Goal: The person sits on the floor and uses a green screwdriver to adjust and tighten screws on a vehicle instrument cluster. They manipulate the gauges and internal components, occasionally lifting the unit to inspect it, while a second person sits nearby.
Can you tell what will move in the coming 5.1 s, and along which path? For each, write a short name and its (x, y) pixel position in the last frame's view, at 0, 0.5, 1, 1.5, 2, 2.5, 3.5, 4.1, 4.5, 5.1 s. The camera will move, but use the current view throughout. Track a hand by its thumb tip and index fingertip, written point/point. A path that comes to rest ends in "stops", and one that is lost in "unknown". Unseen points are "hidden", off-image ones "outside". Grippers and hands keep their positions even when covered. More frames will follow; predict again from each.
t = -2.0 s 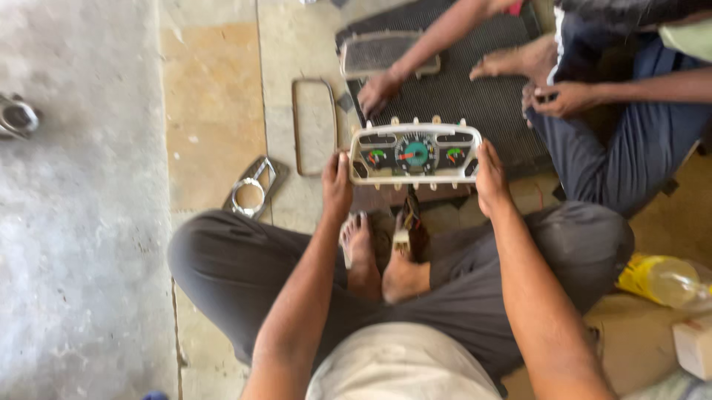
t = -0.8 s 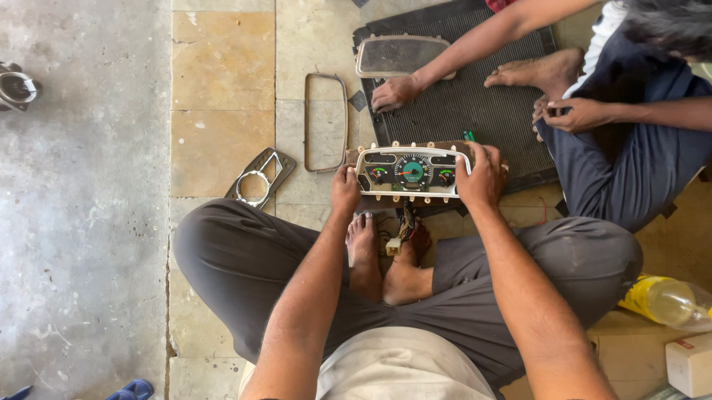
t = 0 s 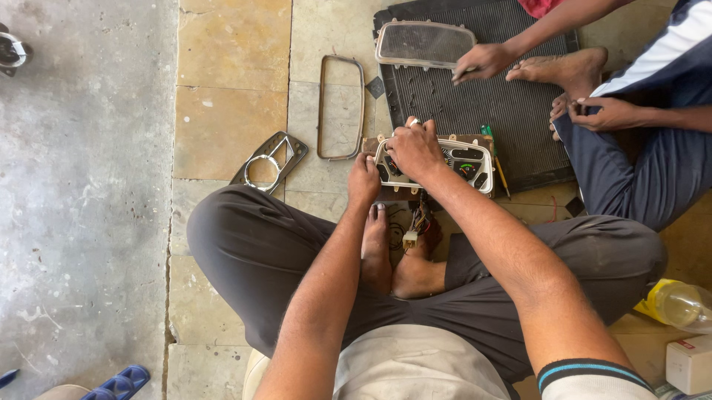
left hand: (370, 156)/(373, 155) (370, 157)/(373, 155) (370, 156)/(369, 151) (371, 155)/(368, 143) (372, 156)/(367, 145) (376, 153)/(366, 146) (383, 157)/(378, 149) (397, 182)/(394, 156) stops
right hand: (389, 153)/(393, 151) (402, 138)/(402, 137) (434, 175)/(436, 174) (428, 170)/(425, 166) (416, 173)/(414, 169) (410, 169)/(414, 154) (407, 170)/(407, 151) (420, 176)/(419, 173) (415, 173)/(414, 169) (414, 172)/(412, 163)

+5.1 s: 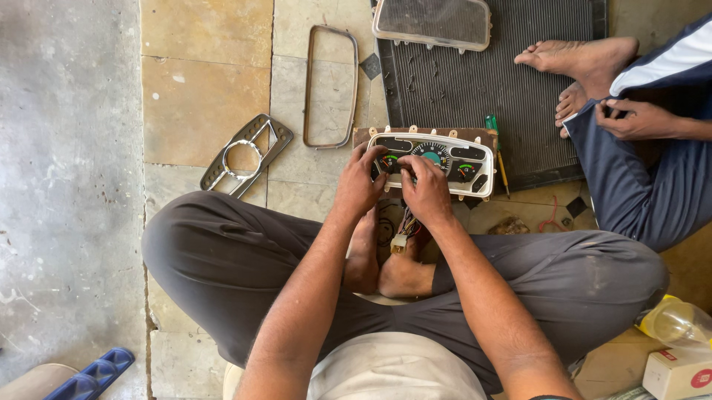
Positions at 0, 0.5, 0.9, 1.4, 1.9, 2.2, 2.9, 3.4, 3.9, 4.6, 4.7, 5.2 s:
green screwdriver with yellow shaft: (498, 152) (498, 152) (498, 152) (498, 152) (498, 152) (498, 152) (509, 117) (571, 127) (431, 178) (406, 176) stops
right hand: (403, 171)/(402, 161) (401, 170)/(402, 156) (397, 170)/(396, 155) (397, 169)/(394, 154) (440, 144)/(443, 136) (519, 136)/(531, 133) (507, 130)/(511, 128) (549, 124)/(551, 110) (428, 169)/(429, 155) (406, 170)/(405, 156) stops

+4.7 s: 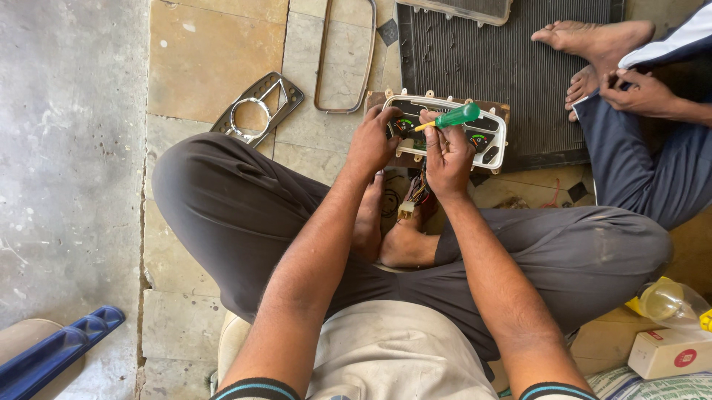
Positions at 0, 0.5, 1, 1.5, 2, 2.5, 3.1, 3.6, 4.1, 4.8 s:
green screwdriver with yellow shaft: (438, 122) (437, 121) (437, 121) (434, 125) (442, 123) (591, 78) (518, 139) (522, 127) stops
right hand: (430, 129)/(428, 115) (429, 127)/(427, 113) (428, 129)/(427, 115) (426, 130)/(425, 118) (431, 128)/(432, 116) (569, 92)/(572, 88) (508, 156)/(519, 145) (521, 113)/(524, 111) (455, 60)/(453, 60) (453, 61)/(452, 60)

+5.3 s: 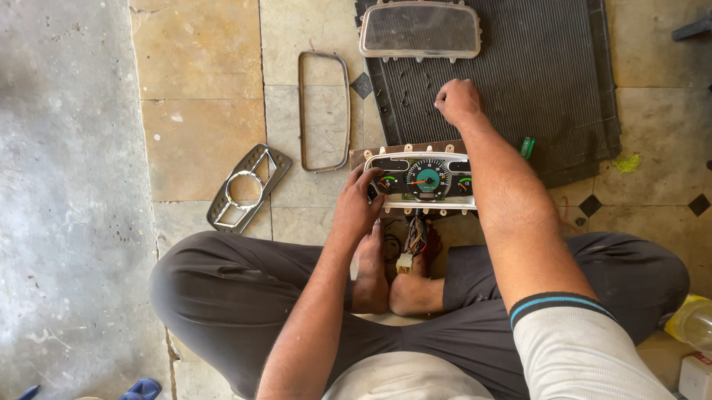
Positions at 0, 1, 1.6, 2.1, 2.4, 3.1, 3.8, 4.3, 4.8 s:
right hand: (438, 103)/(438, 102) (435, 109)/(439, 108) (455, 86)/(462, 84) (516, 162)/(515, 157) (491, 184)/(489, 178) (482, 187)/(491, 174) (478, 187)/(490, 173) (478, 187)/(489, 171) (486, 181)/(494, 166)

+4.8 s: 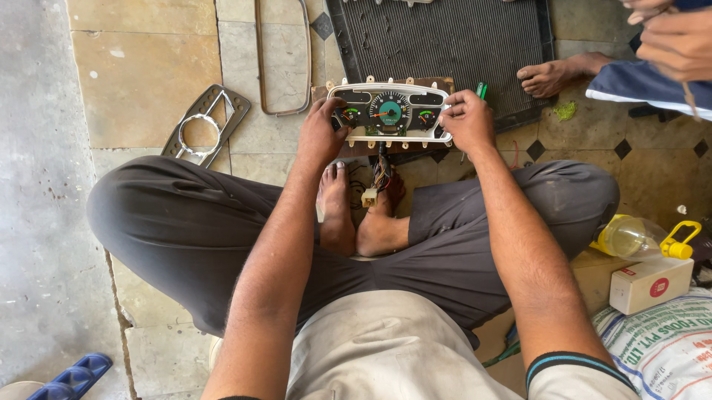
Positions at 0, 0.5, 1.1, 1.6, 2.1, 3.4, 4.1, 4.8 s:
right hand: (441, 117)/(447, 102) (436, 120)/(441, 111) (436, 119)/(441, 111) (438, 76)/(440, 73) (400, 58)/(399, 50) (400, 58)/(401, 59) (396, 57)/(398, 55) (370, 53)/(369, 51)

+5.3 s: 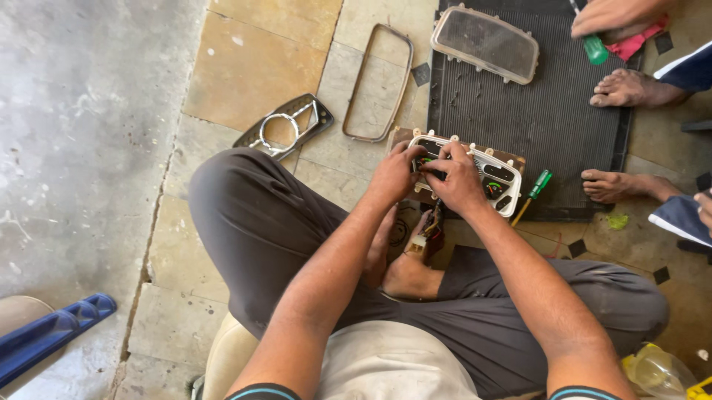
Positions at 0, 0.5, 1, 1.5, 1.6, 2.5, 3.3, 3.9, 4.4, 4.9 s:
long green screwdriver with steel shaft: (586, 28) (586, 28) (586, 28) (586, 28) (586, 28) (586, 28) outside (501, 195) (481, 184) (480, 182)
right hand: (424, 176)/(422, 168) (424, 176)/(421, 168) (427, 176)/(424, 168) (442, 177)/(434, 171) (436, 182)/(428, 173) (566, 134)/(603, 116) (619, 207)/(620, 188) (474, 173)/(480, 151) (466, 169)/(473, 146) (465, 168)/(472, 146)

